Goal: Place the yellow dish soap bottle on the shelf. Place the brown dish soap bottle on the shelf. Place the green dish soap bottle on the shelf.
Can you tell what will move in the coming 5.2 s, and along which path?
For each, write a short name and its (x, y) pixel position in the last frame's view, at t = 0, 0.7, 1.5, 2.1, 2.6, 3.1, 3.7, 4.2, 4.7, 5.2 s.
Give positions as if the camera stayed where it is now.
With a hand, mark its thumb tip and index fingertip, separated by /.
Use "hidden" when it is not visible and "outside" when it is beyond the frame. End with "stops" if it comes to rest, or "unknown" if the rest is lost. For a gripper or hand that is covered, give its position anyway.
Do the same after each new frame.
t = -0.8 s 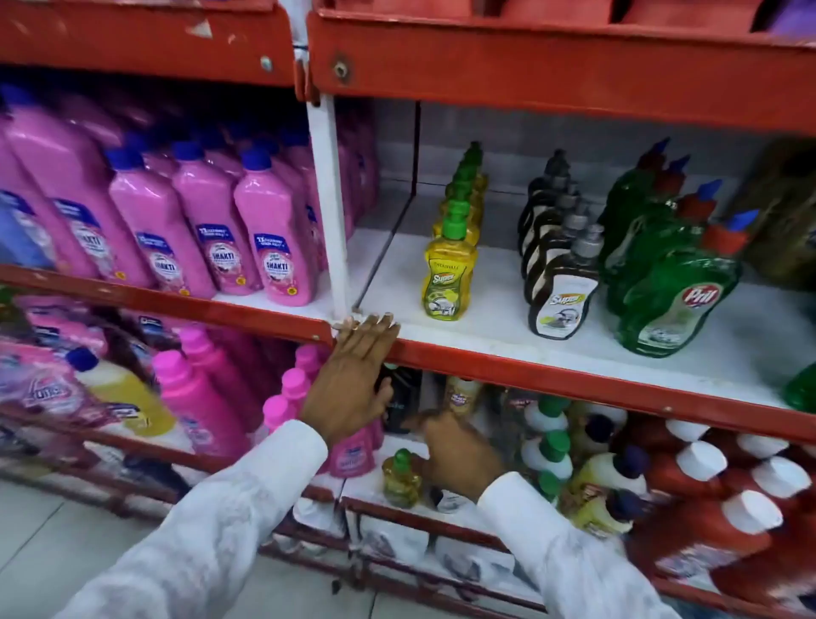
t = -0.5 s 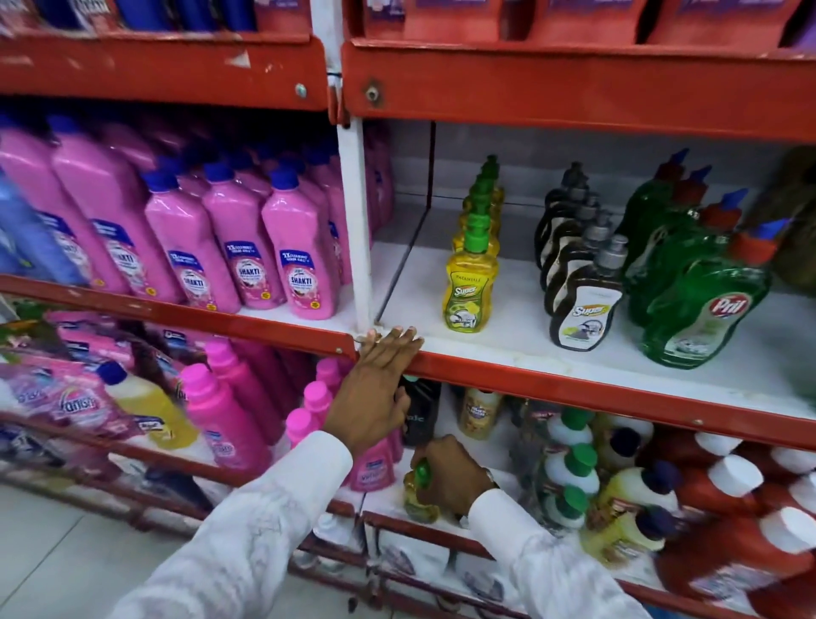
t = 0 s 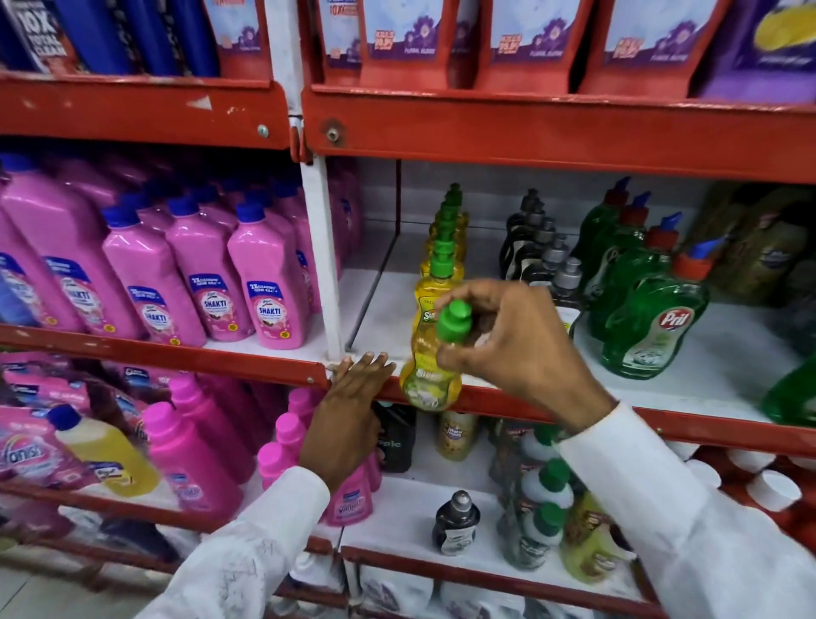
yellow dish soap bottle with green cap: (433, 364) (431, 338) stops
dark brown dish soap bottle with grey cap: (455, 526) (455, 526) (459, 525) (614, 371) (564, 350) (558, 346) stops
green Pril dish soap bottle: (796, 394) (796, 394) (796, 394) (796, 394) (796, 394) (796, 394) outside (658, 349) (652, 351) (673, 351)
left hand: (364, 417)/(392, 365) (393, 428)/(392, 363) (426, 433)/(424, 377) (502, 434)/(506, 386) (510, 441)/(509, 386) (576, 445)/(592, 398) (586, 458)/(605, 403) (596, 459)/(603, 406) (655, 398)/(637, 353) (667, 396)/(641, 358)
right hand: (439, 358)/(437, 314) (434, 326)/(434, 271) (458, 518)/(454, 504) (607, 349)/(619, 311) (557, 318)/(567, 287) (735, 375)/(770, 353) (815, 357)/outside (653, 345)/(725, 337) (691, 395)/(692, 362) (701, 398)/(704, 365)

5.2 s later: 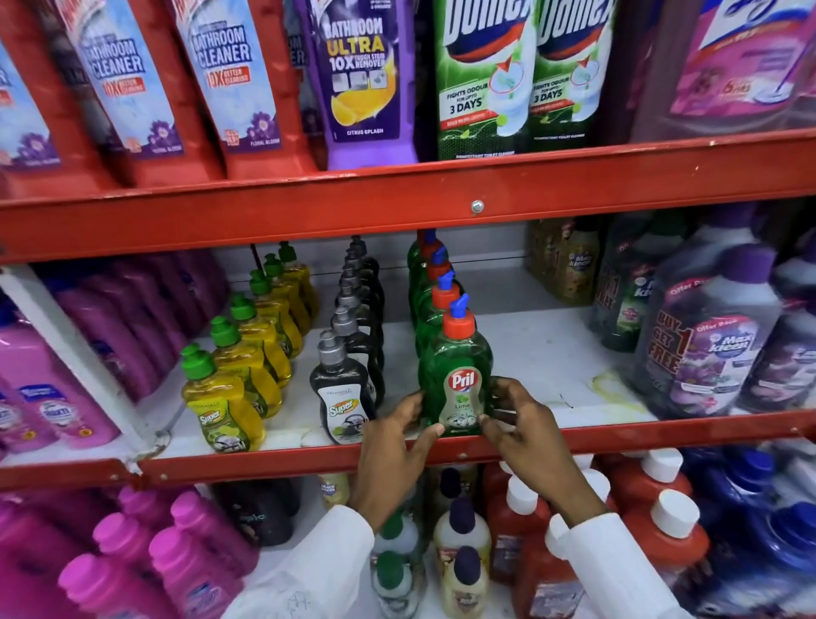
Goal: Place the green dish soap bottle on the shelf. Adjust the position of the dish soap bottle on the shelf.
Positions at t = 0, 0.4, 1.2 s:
left hand: (445, 423)/(428, 388) (327, 420)/(299, 386) (337, 428)/(337, 393)
right hand: (481, 417)/(482, 383) (389, 430)/(381, 401) (376, 421)/(380, 391)

